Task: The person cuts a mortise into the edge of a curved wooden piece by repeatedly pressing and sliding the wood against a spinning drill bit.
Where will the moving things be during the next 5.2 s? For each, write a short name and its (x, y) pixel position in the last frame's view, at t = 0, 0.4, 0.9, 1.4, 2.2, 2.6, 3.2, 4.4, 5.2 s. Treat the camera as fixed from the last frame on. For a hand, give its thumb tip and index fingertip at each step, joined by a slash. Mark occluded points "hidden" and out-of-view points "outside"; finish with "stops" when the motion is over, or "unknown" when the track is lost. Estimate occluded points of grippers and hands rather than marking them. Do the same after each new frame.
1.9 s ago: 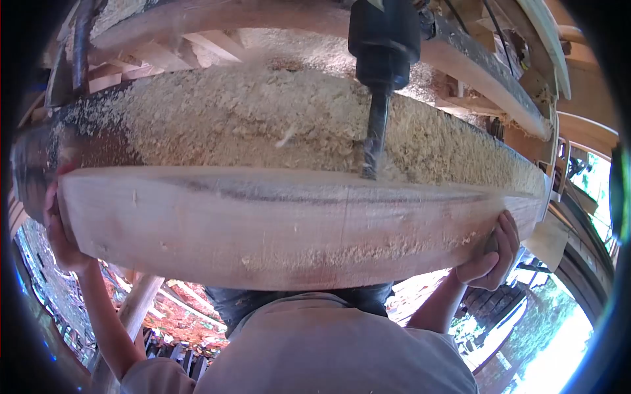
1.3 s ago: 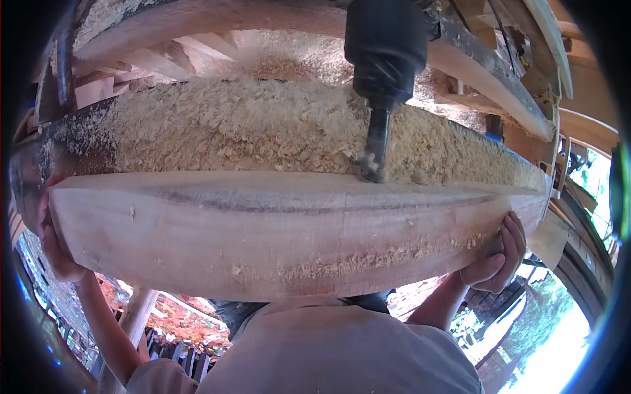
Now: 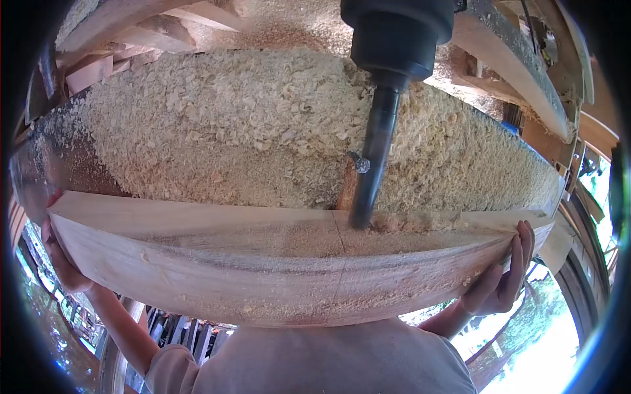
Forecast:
curved wooden plank: (296, 271) (295, 268) (286, 270) (285, 278) (302, 260) (298, 304) (307, 276) (298, 267) (308, 251)
left hand: (62, 251)/(46, 209) (57, 249)/(48, 210) (54, 245)/(46, 210) (51, 241)/(45, 211) (41, 210)/(41, 180) (57, 264)/(50, 230) (58, 255)/(53, 221) (52, 246)/(53, 212) (62, 237)/(45, 207)
right hand: (506, 266)/(522, 232) (512, 266)/(523, 229) (513, 281)/(522, 242) (519, 279)/(524, 241) (515, 237)/(545, 203) (486, 276)/(518, 234) (499, 266)/(527, 224) (508, 284)/(522, 243) (519, 275)/(527, 236)

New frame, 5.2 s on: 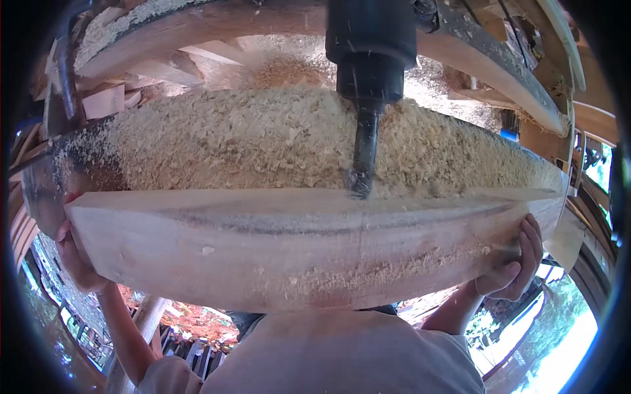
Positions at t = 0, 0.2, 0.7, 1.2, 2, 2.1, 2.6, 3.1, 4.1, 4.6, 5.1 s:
curved wooden plank: (311, 251) (306, 235) (305, 278) (298, 310) (276, 306) (278, 284) (286, 258) (260, 276) (265, 266) (278, 280) (288, 267)
left hand: (81, 247)/(65, 218) (79, 244)/(63, 212) (73, 232)/(66, 208) (75, 247)/(71, 228) (73, 240)/(68, 222) (69, 225)/(65, 206) (62, 224)/(60, 203) (68, 239)/(67, 223) (67, 242)/(62, 234) (70, 252)/(65, 241) (60, 236)/(58, 220)
right hand: (520, 269)/(524, 231) (522, 259)/(528, 221) (499, 253)/(534, 216) (492, 268)/(518, 245) (486, 267)/(512, 249) (485, 255)/(510, 234) (499, 222)/(520, 198) (494, 230)/(515, 206) (558, 204)/(567, 201) (544, 228)/(538, 216) (544, 215)/(537, 199)

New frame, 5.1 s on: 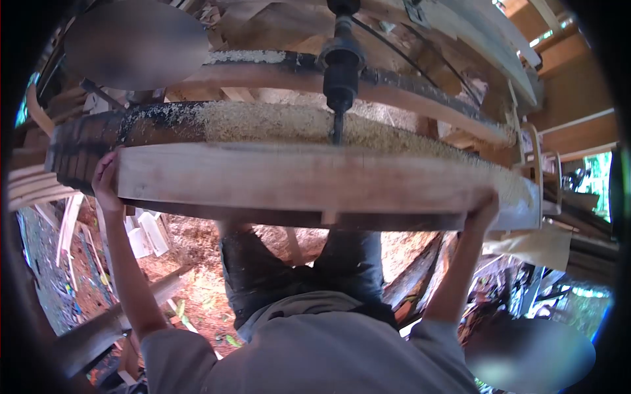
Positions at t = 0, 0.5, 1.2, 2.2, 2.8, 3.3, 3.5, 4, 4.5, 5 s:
curved wooden plank: (301, 179) (303, 166) (306, 180) (313, 168) (319, 186) (327, 184) (327, 180) (318, 194) (315, 225) (310, 217)
left hand: (111, 164)/(116, 153) (105, 170)/(109, 160) (106, 164)/(109, 151) (116, 145)/(119, 132) (123, 149)/(125, 136) (131, 143)/(133, 131) (132, 143)/(134, 131) (125, 153)/(124, 139) (106, 191)/(114, 180) (108, 181)/(108, 177)
right hand: (494, 190)/(486, 183) (492, 166)/(481, 162) (492, 196)/(483, 190) (496, 192)/(487, 191) (503, 215)/(493, 208) (507, 215)/(499, 212) (509, 204)/(503, 212) (502, 194)/(499, 202) (512, 238)/(504, 231) (513, 229)/(505, 224)

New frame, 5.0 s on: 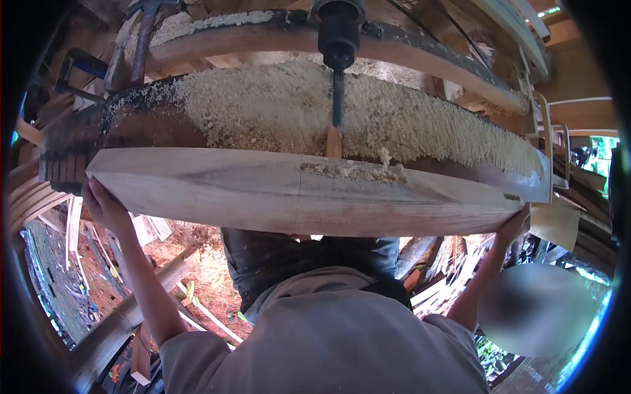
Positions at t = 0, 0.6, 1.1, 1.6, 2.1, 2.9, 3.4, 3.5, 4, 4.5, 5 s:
curved wooden plank: (311, 195) (323, 138) (329, 134) (326, 141) (312, 143) (323, 149) (344, 141) (342, 143) (318, 130) (346, 132) (287, 126)
left hand: (93, 180)/(93, 175) (94, 139)/(94, 144) (84, 129)/(89, 130) (104, 145)/(111, 149) (93, 131)/(98, 136) (103, 134)/(111, 147) (93, 154)/(102, 153) (105, 153)/(111, 150) (98, 158)/(90, 153) (102, 145)/(106, 149) (89, 164)/(86, 161)
right hand: (529, 204)/(521, 198) (517, 155)/(511, 166) (511, 153)/(504, 167) (524, 155)/(517, 164) (513, 165)/(508, 172) (523, 161)/(519, 173) (525, 157)/(521, 166) (532, 157)/(526, 166) (520, 146)/(515, 160) (523, 149)/(521, 160) (512, 131)/(509, 148)

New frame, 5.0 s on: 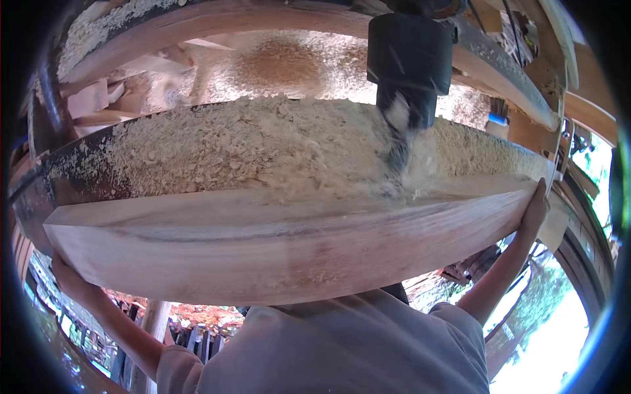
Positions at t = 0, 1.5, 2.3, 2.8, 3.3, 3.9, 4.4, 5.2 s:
curved wooden plank: (311, 246) (353, 241) (338, 241) (333, 242) (341, 244) (338, 243) (312, 247) (347, 230)
left hand: (61, 250)/(56, 242) (44, 239)/(49, 227) (72, 256)/(77, 235) (70, 242)/(56, 228) (49, 251)/(52, 239) (85, 278)/(86, 263) (65, 255)/(58, 253) (42, 228)/(51, 222)
right hand: (543, 178)/(531, 184) (539, 180)/(527, 183) (552, 177)/(544, 179) (545, 192)/(538, 195) (540, 179)/(530, 182) (548, 161)/(543, 163) (543, 175)/(536, 180) (534, 180)/(532, 176)

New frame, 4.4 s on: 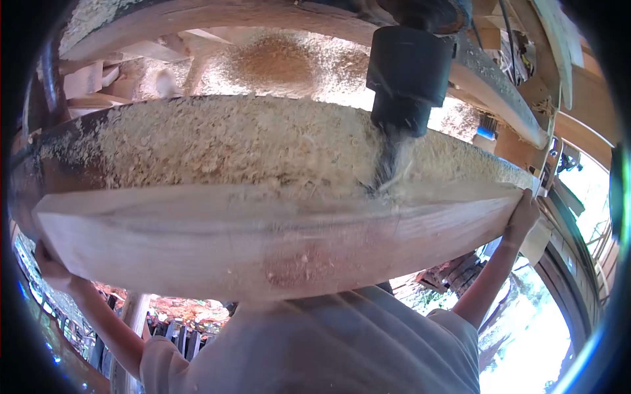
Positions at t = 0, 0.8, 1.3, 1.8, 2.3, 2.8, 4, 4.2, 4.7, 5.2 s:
curved wooden plank: (301, 244) (334, 230) (309, 284) (294, 307) (278, 317) (266, 338) (300, 317) (313, 301) (320, 250) (325, 239)
left hand: (49, 239)/(42, 237) (28, 209)/(37, 204) (31, 227)/(41, 217) (30, 252)/(34, 234) (37, 272)/(27, 231) (44, 298)/(28, 258) (35, 276)/(35, 250) (33, 262)/(38, 245) (42, 223)/(45, 212) (55, 234)/(64, 212)
right hand: (527, 189)/(520, 194) (518, 193)/(516, 189) (502, 238)/(498, 234) (497, 253)/(502, 249) (498, 258)/(500, 238) (496, 264)/(497, 244) (509, 246)/(506, 230) (519, 232)/(504, 221) (524, 192)/(509, 195) (534, 194)/(523, 192)

